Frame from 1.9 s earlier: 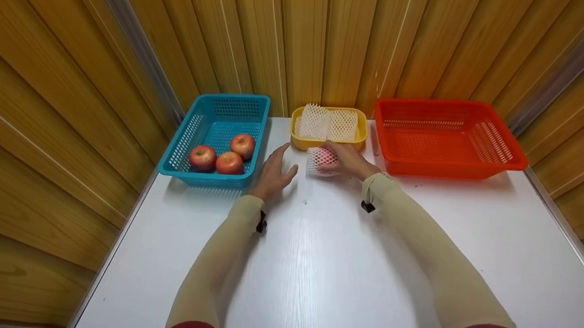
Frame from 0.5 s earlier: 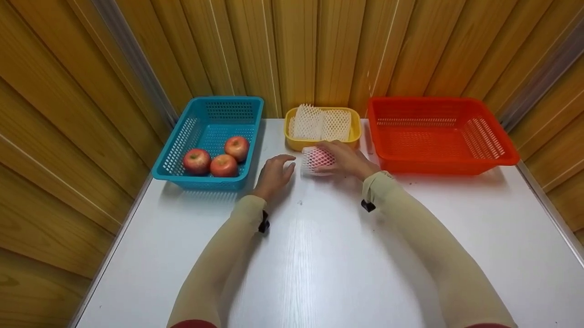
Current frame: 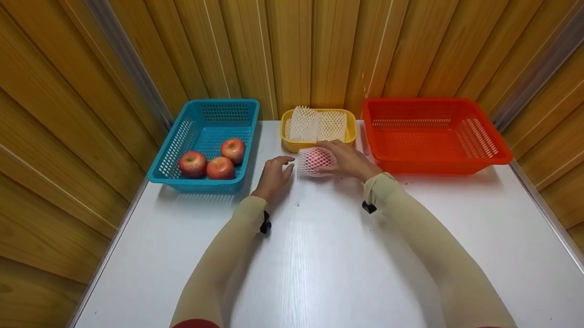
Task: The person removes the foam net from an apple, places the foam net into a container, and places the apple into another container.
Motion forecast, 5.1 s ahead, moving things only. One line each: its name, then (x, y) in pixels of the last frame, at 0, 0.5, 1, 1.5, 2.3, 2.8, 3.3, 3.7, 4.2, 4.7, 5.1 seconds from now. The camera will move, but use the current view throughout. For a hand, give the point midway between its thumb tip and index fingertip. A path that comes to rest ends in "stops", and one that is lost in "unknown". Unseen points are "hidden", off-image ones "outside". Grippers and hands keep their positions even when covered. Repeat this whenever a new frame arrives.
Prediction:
bright red apple: (318, 161) (319, 162) (321, 161) (320, 162) (321, 162) (321, 163) (320, 163) (316, 164) (309, 165) (303, 165) (300, 165)
white foam net: (315, 161) (318, 162) (320, 162) (324, 162) (330, 164) (330, 165) (329, 165) (327, 166) (325, 166) (320, 165) (315, 165)
left hand: (299, 165) (304, 164) (310, 163) (318, 159) (329, 162) (329, 162) (328, 163) (326, 164) (319, 163) (313, 163) (310, 163)
right hand: (319, 161) (326, 160) (329, 159) (331, 162) (338, 167) (341, 167) (340, 167) (334, 167) (328, 166) (323, 167) (321, 166)

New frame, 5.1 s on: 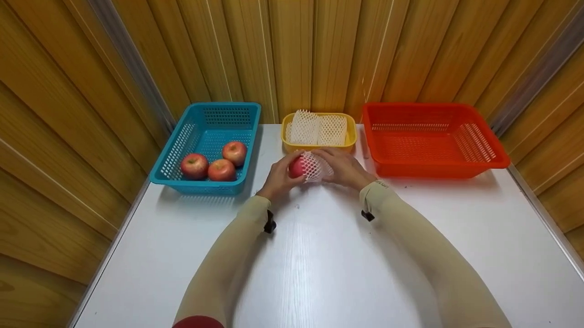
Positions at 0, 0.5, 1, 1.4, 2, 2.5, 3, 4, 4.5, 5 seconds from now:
white foam net: (316, 168) (310, 167) (306, 166) (306, 166) (307, 165) (313, 154) (320, 142) (330, 117) (329, 120) (328, 124)
left hand: (310, 166) (307, 167) (303, 166) stops
right hand: (321, 169) (318, 169) (316, 169) (319, 168) (318, 163) (321, 152) (330, 143) (340, 117) (337, 119) (334, 128)

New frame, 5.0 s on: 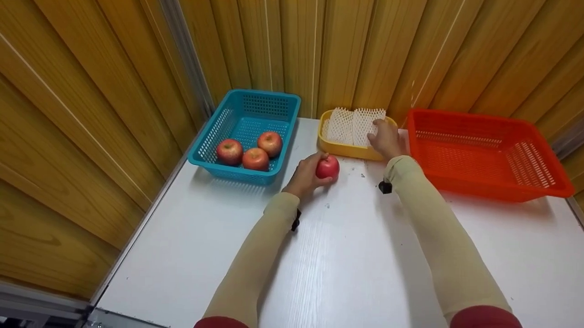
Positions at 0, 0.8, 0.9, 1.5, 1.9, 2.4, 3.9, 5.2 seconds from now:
right hand: (374, 131) (371, 128) (366, 128) (345, 141) (345, 143) (346, 147) (352, 145) (351, 148)

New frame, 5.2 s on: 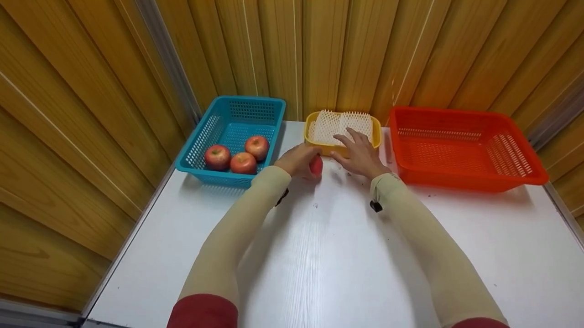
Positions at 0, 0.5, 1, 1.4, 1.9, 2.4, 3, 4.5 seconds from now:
bright red apple: (312, 165) (302, 155) (290, 147) (285, 140) (274, 132) (265, 129) (256, 127) (243, 133)
left hand: (326, 168) (316, 161) (303, 154) (298, 145) (288, 137) (277, 134) (270, 132) (257, 137)
right hand: (337, 148) (332, 148) (326, 150) (319, 152) unknown

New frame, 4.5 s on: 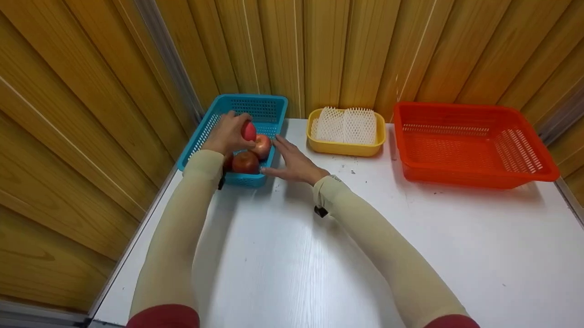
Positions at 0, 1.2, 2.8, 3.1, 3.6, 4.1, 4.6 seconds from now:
bright red apple: (245, 132) (240, 129) (238, 141) stops
left hand: (259, 136) (250, 131) (247, 141) (245, 142) unknown

